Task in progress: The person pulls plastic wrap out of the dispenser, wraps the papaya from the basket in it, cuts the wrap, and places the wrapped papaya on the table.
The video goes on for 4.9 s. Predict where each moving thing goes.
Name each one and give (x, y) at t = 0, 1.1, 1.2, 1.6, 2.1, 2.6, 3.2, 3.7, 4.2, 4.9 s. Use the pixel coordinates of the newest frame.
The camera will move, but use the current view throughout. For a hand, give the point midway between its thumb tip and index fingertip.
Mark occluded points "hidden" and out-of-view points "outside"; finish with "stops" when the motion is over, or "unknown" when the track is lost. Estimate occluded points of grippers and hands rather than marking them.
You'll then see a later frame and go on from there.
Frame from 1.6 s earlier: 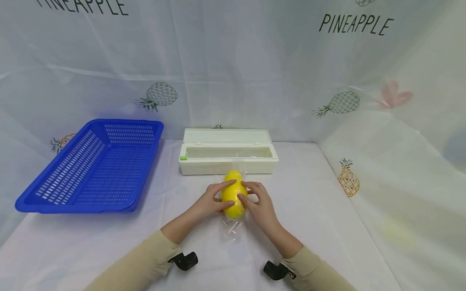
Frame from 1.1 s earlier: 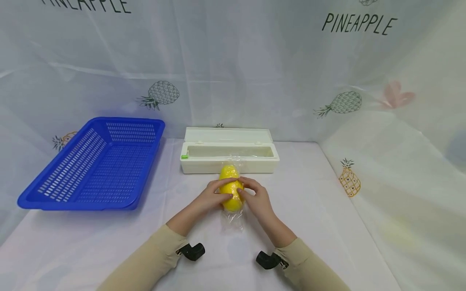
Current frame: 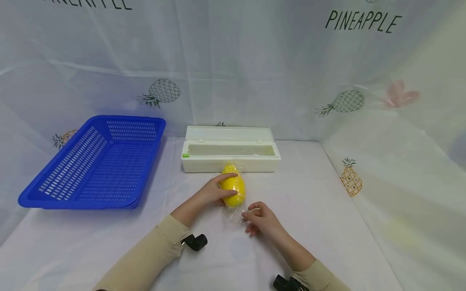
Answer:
left hand: (237, 185) (242, 188) (243, 189) (244, 191) (231, 191) (229, 231) (226, 236) (229, 231) stops
right hand: (246, 214) (251, 227) (254, 214) (246, 195) (243, 194) stops

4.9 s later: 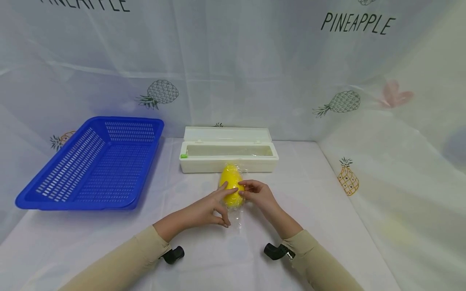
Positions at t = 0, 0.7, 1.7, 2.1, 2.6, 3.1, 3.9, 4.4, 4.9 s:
yellow papaya: (232, 185) (233, 185) (233, 185) (234, 187) (235, 187) (234, 187) (238, 186) (241, 185) (234, 186)
clear plastic wrap sheet: (234, 200) (234, 202) (235, 201) (236, 200) (236, 195) (235, 192) (239, 188) (243, 189) (235, 190)
left hand: (229, 231) (228, 229) (228, 228) (230, 223) (233, 211) (233, 191) (237, 182) (240, 183) (237, 180)
right hand: (240, 191) (243, 217) (247, 228) (245, 218) (246, 211) (244, 196) (249, 184) (251, 181) (244, 185)

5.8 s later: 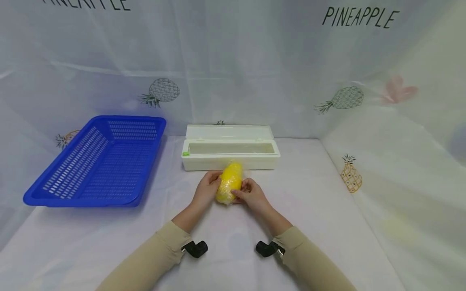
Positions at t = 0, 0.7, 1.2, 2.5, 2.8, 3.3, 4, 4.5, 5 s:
clear plastic wrap sheet: (229, 187) (235, 185) (236, 186) (228, 191) (228, 193) (230, 193) (233, 198) stops
left hand: (222, 176) (227, 177) (230, 176) (231, 171) stops
right hand: (237, 192) (255, 180) (244, 179) (234, 193) (227, 208) (231, 217) (247, 211) (246, 208) (248, 218)

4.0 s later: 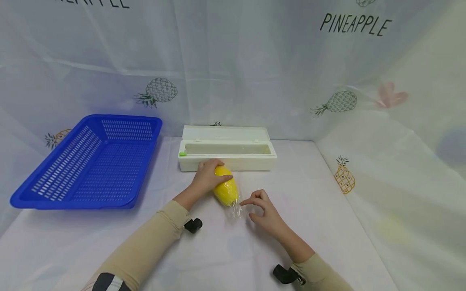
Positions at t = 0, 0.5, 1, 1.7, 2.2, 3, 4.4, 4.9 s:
left hand: (228, 172) (228, 172) (228, 172) (230, 172) (234, 175) (238, 175) (228, 186) (222, 210)
right hand: (245, 213) (244, 209) (246, 219) (230, 226) (225, 234) (239, 223) (241, 222) (242, 218)

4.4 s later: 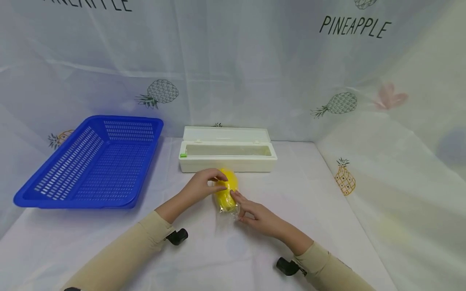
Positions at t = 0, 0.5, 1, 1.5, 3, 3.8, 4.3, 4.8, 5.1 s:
yellow papaya: (226, 189) (227, 188) (227, 188) (227, 187) (229, 187) (229, 186) (233, 185) stops
clear plastic wrap sheet: (227, 200) (228, 199) (229, 197) (229, 194) (229, 190) (229, 189) (234, 187) (236, 190) (233, 191)
left hand: (228, 186) (221, 210) (229, 216) (227, 208) (224, 189) (227, 186) (232, 182) stops
right hand: (240, 222) (242, 219) (240, 211) (241, 207) (234, 186) (235, 185) (240, 182) (243, 185) (243, 189)

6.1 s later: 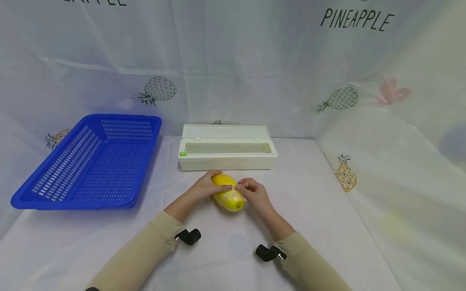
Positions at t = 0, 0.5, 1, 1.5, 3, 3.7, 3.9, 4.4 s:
yellow papaya: (228, 192) (225, 195) (226, 196) (226, 199) (229, 180) (226, 176) stops
clear plastic wrap sheet: (229, 196) (227, 198) (227, 200) (228, 202) (229, 180) (226, 176) stops
left hand: (226, 180) (225, 183) (223, 186) (222, 190) (210, 174) (209, 169) (214, 170) (215, 174)
right hand: (239, 190) (234, 188) (242, 198) (239, 200) (240, 184) (238, 175) stops

